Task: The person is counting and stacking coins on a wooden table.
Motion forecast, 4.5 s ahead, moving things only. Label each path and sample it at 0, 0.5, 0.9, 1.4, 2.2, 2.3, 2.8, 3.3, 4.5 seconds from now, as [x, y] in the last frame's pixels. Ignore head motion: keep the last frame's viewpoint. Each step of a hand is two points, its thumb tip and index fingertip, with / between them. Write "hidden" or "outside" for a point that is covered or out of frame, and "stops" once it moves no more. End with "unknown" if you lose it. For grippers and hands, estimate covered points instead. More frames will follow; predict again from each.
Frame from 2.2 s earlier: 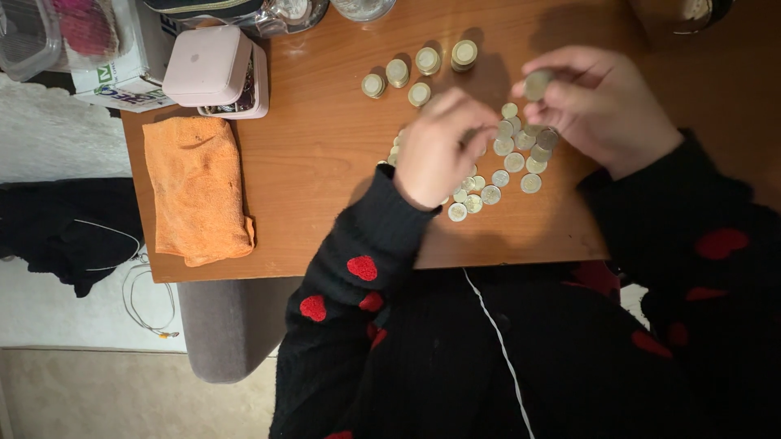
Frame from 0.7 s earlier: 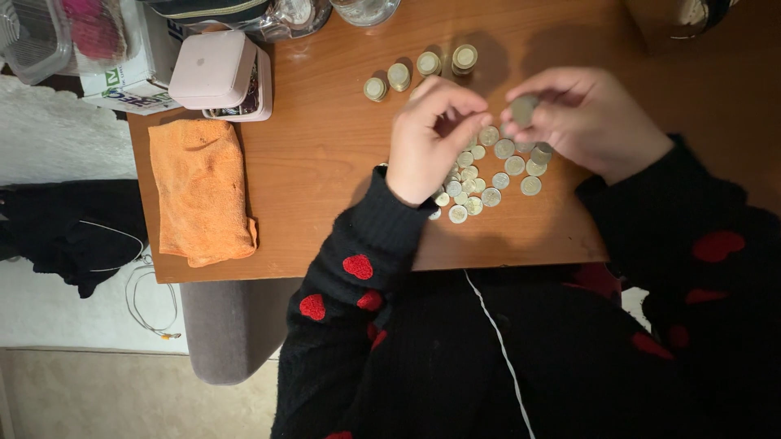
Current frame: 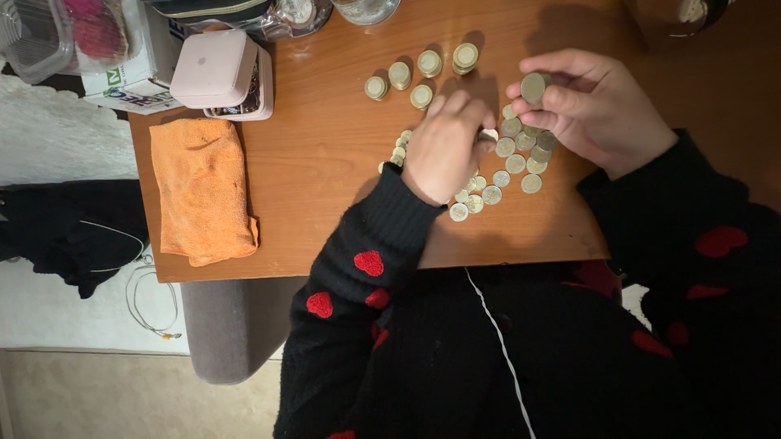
small stack of coins: [533, 88] [499, 114] [530, 82] [533, 81] [500, 118] [504, 116] [480, 137] [504, 109] [497, 96]
left hand: [482, 146]/[486, 129] [488, 119]/[487, 105] [485, 124]/[487, 120] [502, 156]/[498, 139] [492, 125]/[473, 112] [466, 120]/[450, 115] [482, 209]/[447, 150] [426, 173]/[433, 145] [471, 142]/[466, 128]
right hand: [550, 98]/[531, 65] [517, 118]/[500, 93] [544, 89]/[527, 62] [547, 88]/[530, 64] [509, 126]/[491, 104] [514, 125]/[498, 101] [485, 147]/[468, 127] [513, 116]/[496, 93] [510, 100]/[494, 82]

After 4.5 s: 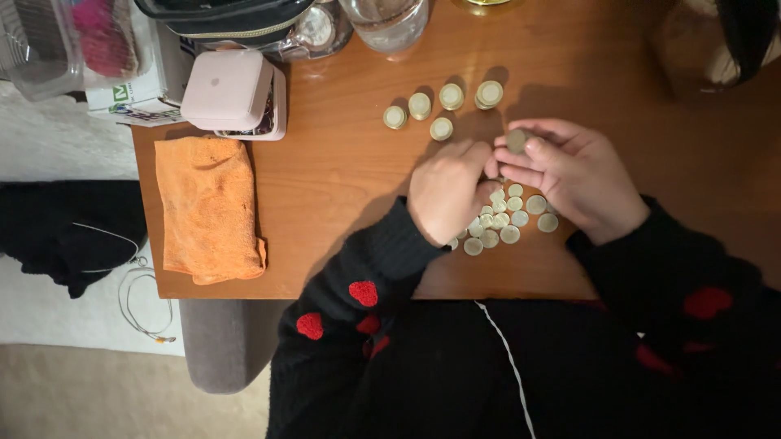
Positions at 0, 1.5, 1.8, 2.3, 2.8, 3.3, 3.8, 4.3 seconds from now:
small stack of coins: [517, 141] [506, 140] [504, 140] [505, 148] [511, 154] [512, 121] [474, 139] [474, 139]
left hand: [489, 187]/[486, 175] [455, 103]/[442, 73] [452, 100]/[440, 72] [503, 183]/[511, 124] [497, 162]/[500, 138] [374, 128]/[379, 112] [413, 128]/[422, 122] [412, 131]/[419, 128]
right hand: [532, 148]/[514, 126] [519, 142]/[500, 125] [519, 143]/[500, 126] [519, 151]/[499, 131] [510, 155]/[491, 120] [527, 126]/[519, 109] [485, 147]/[478, 127] [486, 147]/[479, 128]

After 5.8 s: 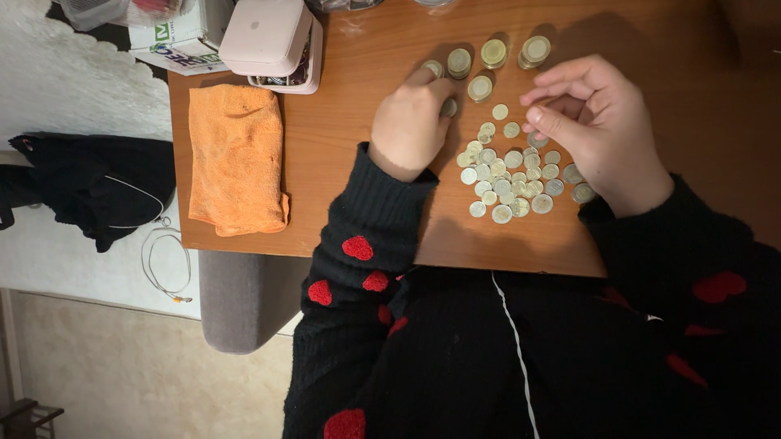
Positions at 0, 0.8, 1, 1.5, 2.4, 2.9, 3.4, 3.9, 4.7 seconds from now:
small stack of coins: [448, 107] [477, 92] stops
small stack of silver and gold coins: hidden hidden hidden [568, 121] [559, 92] [564, 102] [568, 106] [568, 112] [599, 111]
left hand: [440, 112]/[455, 93] [518, 162]/[526, 134] [517, 138]/[529, 127] [530, 131]/[533, 118] [543, 95]/[566, 65] [539, 118]/[547, 56] [549, 110]/[561, 46] [559, 109]/[573, 56] [511, 189]/[506, 178]
right hand: [537, 118]/[544, 86] [584, 129]/[575, 104] [580, 129]/[583, 102] [574, 133]/[583, 116] [566, 98]/[579, 85] [561, 122]/[577, 91] [562, 126]/[571, 91] [552, 139]/[561, 97] [591, 137]/[592, 96]

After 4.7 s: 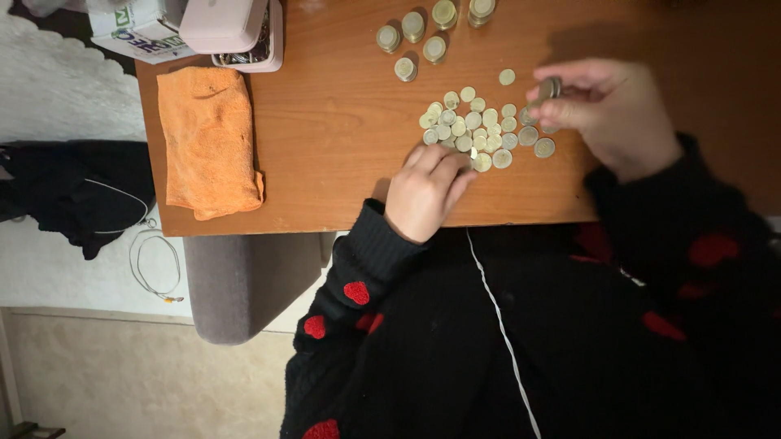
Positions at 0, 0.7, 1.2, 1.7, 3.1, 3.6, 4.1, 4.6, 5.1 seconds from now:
small stack of silver and gold coins: [549, 89] [539, 130] [572, 104] [579, 93] [570, 99] [536, 135] [576, 96] [569, 100] [545, 117]
left hand: [472, 173]/[465, 162] [532, 150]/[532, 128] [532, 143]/[537, 133] [540, 143]/[539, 129] [508, 147]/[515, 130] [533, 133]/[537, 127] [510, 142]/[498, 123] [507, 130]/[491, 116] [520, 125]/[520, 117]
right hand: [543, 115]/[541, 76] [525, 144]/[541, 113] [561, 127]/[577, 90] [573, 115]/[582, 78] [560, 126]/[577, 87] [539, 148]/[529, 124] [589, 101]/[581, 77] [578, 105]/[571, 82] [554, 130]/[550, 101]

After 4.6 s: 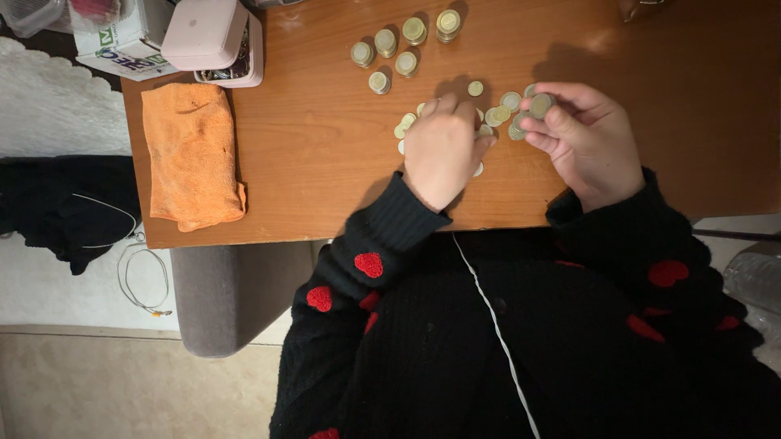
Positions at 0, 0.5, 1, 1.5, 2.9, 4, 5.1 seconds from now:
small stack of silver and gold coins: [541, 106] [519, 123] [583, 80] [573, 83] [576, 80] [548, 99] [542, 105]
left hand: [487, 137]/[471, 124] [495, 130]/[494, 122] [507, 131]/[505, 118] [509, 127]/[509, 112] [508, 132]/[518, 113] [487, 140]/[491, 117] [493, 169]/[489, 152]
right hand: [549, 110]/[542, 90] [530, 136]/[524, 109] [595, 92]/[592, 62] [585, 93]/[580, 65] [590, 89]/[584, 63] [558, 107]/[552, 82] [553, 109]/[539, 84]

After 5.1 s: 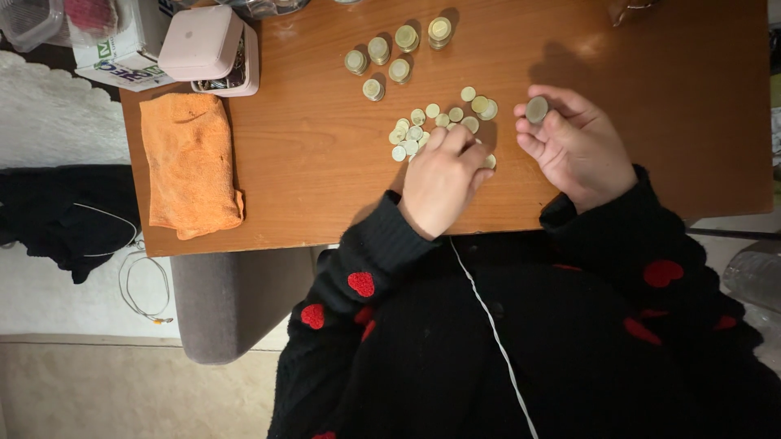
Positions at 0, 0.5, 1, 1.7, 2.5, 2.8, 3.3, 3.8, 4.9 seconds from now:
small stack of silver and gold coins: [537, 110] [530, 112] [508, 144] [537, 123] [511, 141] [493, 141] [450, 119] [366, 89] [377, 100]
left hand: [489, 173]/[485, 156] [490, 170]/[480, 160] [500, 146]/[498, 135] [485, 167]/[470, 153] [505, 136]/[499, 122] [494, 154]/[495, 119] [452, 138]/[447, 100] [368, 107]/[368, 79] [372, 109]/[369, 96]
right hand: [548, 114]/[534, 90] [541, 115]/[527, 92] [517, 145]/[506, 122] [547, 128]/[533, 103] [524, 138]/[507, 123] [506, 139]/[493, 125] [467, 117]/[448, 89] [468, 122]/[452, 83] [485, 104]/[479, 65]

